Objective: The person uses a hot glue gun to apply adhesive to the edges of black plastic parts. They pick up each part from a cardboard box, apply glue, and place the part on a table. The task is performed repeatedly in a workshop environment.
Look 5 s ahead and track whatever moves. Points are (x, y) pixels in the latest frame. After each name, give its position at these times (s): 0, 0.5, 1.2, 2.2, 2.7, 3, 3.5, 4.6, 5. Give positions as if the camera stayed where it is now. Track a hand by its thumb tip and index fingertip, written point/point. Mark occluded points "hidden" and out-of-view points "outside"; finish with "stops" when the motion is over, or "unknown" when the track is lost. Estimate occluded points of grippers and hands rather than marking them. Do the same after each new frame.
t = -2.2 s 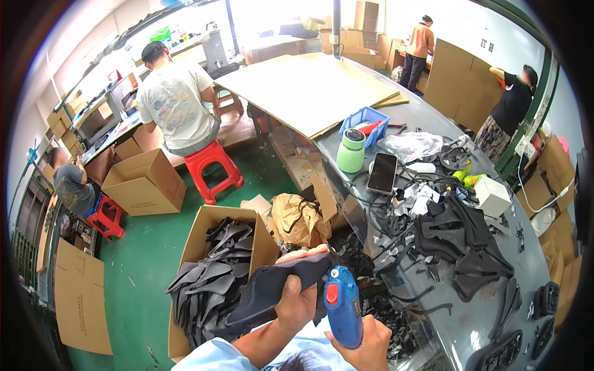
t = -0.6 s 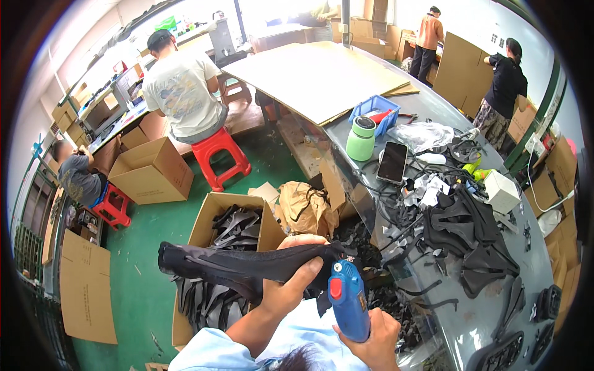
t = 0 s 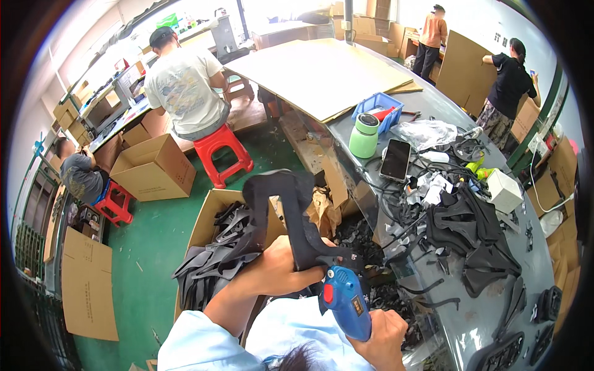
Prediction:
blue electric hand tool with red button: (346, 302) (345, 306) (348, 290) (345, 298) (352, 302) (346, 304) (337, 305) (340, 297) (342, 292)
black saddle-shaped foam piece: (292, 218) (304, 254) (306, 251) (256, 276) (247, 231) (245, 220) (261, 228) (277, 256) (281, 251)
left hand: (318, 271)/(333, 253) (337, 275)/(346, 261) (310, 265)/(342, 254) (309, 260)/(311, 239) (309, 268)/(319, 257) (312, 274)/(322, 263) (323, 278)/(336, 265) (300, 255)/(289, 230) (304, 256)/(306, 232)
right hand: (348, 329)/(368, 322) (335, 340)/(362, 328) (333, 330)/(355, 315) (338, 330)/(368, 321) (356, 330)/(377, 324) (354, 330)/(374, 326) (341, 334)/(363, 326) (328, 330)/(357, 324) (334, 322)/(358, 317)

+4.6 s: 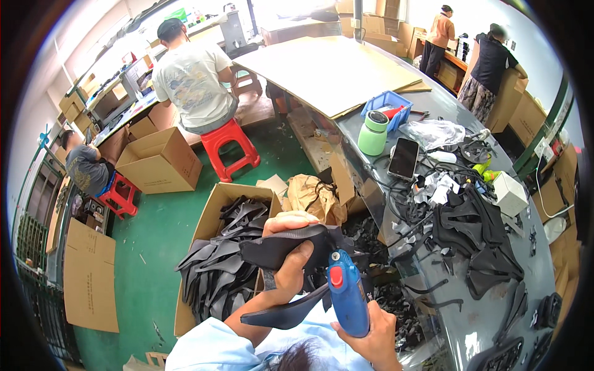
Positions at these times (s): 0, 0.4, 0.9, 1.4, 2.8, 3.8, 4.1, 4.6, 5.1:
blue electric hand tool with red button: (347, 293) (349, 289) (348, 290) (351, 296) (363, 287) (350, 295) (368, 289) (365, 288) (388, 298)
black saddle-shaped foam piece: (288, 249) (292, 244) (306, 243) (316, 264) (278, 239) (273, 219) (280, 233) (228, 231) hidden
left hand: (311, 248)/(301, 223) (315, 250)/(318, 225) (324, 256)/(336, 232) (318, 285)/(337, 260) (303, 256)/(311, 237) (313, 257)/(317, 244) (282, 237)/(282, 235) (259, 239)/(262, 240) (430, 233)/(428, 237)
right hand: (334, 326)/(362, 321) (340, 319)/(364, 314) (345, 320)/(367, 316) (351, 324)/(375, 315) (351, 313)/(376, 310) (353, 320)/(369, 318) (355, 315)/(378, 312) (352, 318)/(376, 311) (371, 321)/(394, 316)

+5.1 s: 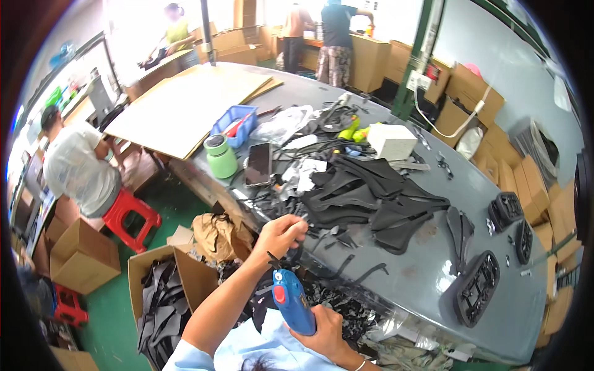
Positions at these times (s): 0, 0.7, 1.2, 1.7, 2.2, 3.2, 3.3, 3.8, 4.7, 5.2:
blue electric hand tool with red button: (292, 301) (334, 305) (345, 300) (390, 275) (315, 255) (249, 295) (249, 295) (258, 287) (279, 245) (289, 239)
black saddle-shaped foam piece: (397, 225) (394, 227) (395, 200) (294, 233) (259, 307) (192, 247) (194, 247) (211, 270) (209, 308) (199, 315)
left hand: (301, 224)/(304, 227) (372, 219)/(382, 208) (386, 209)/(387, 198) (268, 224)/(263, 211) (238, 292)/(243, 281) (187, 264)/(185, 249) (191, 265)/(188, 250) (217, 278)/(217, 262) (218, 305)/(236, 275) (208, 307)/(221, 279)
right hand: (290, 328)/(307, 315) (314, 321)/(335, 314) (317, 316)/(334, 311) (352, 292)/(360, 292) (295, 292)/(312, 276) (248, 328)/(273, 311) (248, 327)/(273, 311) (257, 321)/(278, 304) (259, 300)/(269, 279) (257, 282)/(272, 275)

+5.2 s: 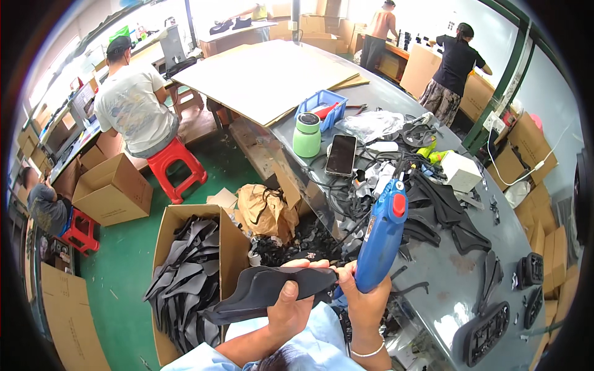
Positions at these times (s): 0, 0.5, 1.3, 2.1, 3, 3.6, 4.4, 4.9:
blue electric hand tool with red button: (381, 237) (318, 277) (310, 293) (315, 294) (308, 296) (305, 299) (304, 305) (302, 292)
black saddle-shaped foam piece: (269, 290) (224, 278) (201, 267) (198, 269) (189, 256) (218, 220) (255, 265) (240, 266)
left hand: (286, 285)/(305, 259) (231, 270)/(252, 236) (228, 262)/(251, 235) (242, 261)/(249, 238) (264, 264)/(267, 243) (264, 273)/(278, 253) (295, 284)/(302, 271) (244, 262)/(271, 231)
right hand: (338, 269)/(352, 266) (309, 309)/(336, 298) (309, 320)/(331, 312) (318, 316)/(337, 312) (311, 322)/(332, 314) (313, 323)/(333, 314) (297, 343)/(326, 326) (293, 332)/(316, 315)

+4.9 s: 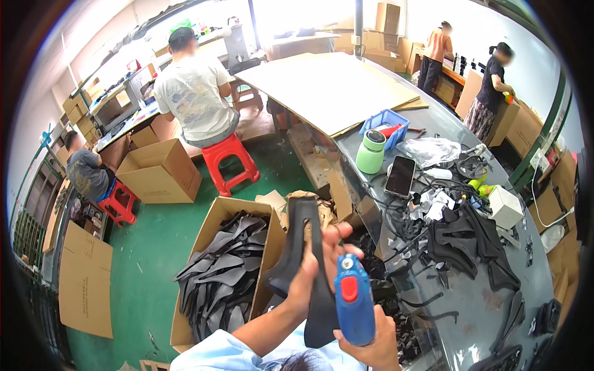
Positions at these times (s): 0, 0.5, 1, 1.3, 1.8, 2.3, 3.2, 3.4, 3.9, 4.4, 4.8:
blue electric hand tool with red button: (354, 300) (355, 300) (356, 303) (364, 304) (350, 311) (341, 307) (348, 300) (349, 299) (346, 303) (378, 287) (428, 259)
black saddle-shaped foam piece: (304, 264) (268, 273) (266, 278) (251, 240) (260, 218) (282, 233) (296, 257) (297, 256) (309, 259) (328, 296) (337, 275)
left hand: (313, 261)/(339, 237) (311, 249)/(312, 230) (325, 264)/(331, 244) (320, 271)/(331, 257) (318, 279)/(329, 267) (331, 281)/(346, 263) (312, 259)/(303, 239) (315, 260)/(313, 239) (325, 270)/(333, 248) (332, 311)/(352, 285) (342, 309)/(365, 293)
right hand: (335, 337)/(362, 323) (340, 331)/(371, 323) (343, 334)/(374, 327) (352, 334)/(380, 329) (354, 339)/(374, 333) (340, 337)/(362, 331) (334, 331)/(362, 326) (341, 329)/(365, 325) (343, 332)/(365, 327) (350, 321)/(376, 314) (386, 294)/(396, 285)

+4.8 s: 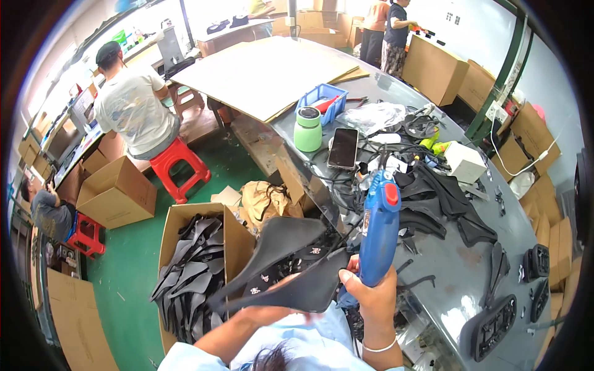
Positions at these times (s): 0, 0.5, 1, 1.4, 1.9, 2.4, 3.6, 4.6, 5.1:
blue electric hand tool with red button: (379, 230) (319, 278) (316, 284) (317, 287) (308, 290) (326, 278) (401, 276) (436, 282) (455, 267)
black saddle-shaped foam piece: (283, 264) (225, 243) (216, 253) (206, 244) (210, 233) (187, 250) hidden hidden hidden
left hand: (296, 300)/(320, 276) (232, 260)/(238, 240) (233, 271)/(241, 248) (213, 249)/(232, 231) (249, 259)/(256, 243) (192, 247)/(195, 247) outside/(489, 350) (439, 189)/(452, 178) (439, 201)/(439, 184)
right hand: (340, 275)/(350, 264) (308, 312)/(338, 301) (312, 313)/(335, 305) (322, 311)/(340, 305) (316, 313)/(333, 305) (322, 308)/(342, 298) (377, 297)/(396, 297) (412, 292)/(419, 293) (427, 279)/(439, 274)

